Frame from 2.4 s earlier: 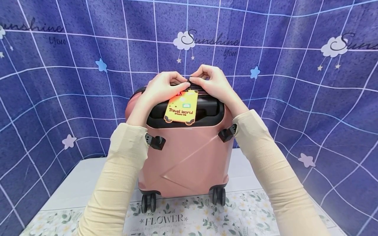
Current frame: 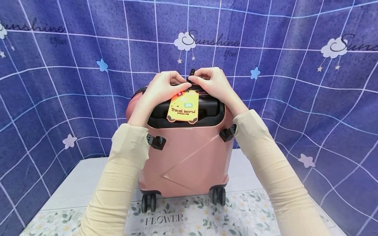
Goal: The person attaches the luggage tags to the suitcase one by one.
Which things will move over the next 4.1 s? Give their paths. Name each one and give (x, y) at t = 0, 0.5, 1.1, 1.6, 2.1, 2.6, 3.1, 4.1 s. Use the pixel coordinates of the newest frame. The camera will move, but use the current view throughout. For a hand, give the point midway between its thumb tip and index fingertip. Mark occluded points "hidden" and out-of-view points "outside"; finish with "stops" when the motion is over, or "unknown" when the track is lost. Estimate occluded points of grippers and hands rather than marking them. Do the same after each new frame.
left hand: (184, 85) (179, 87) (174, 115) (175, 116) (176, 115) (176, 117) (175, 117) (168, 112)

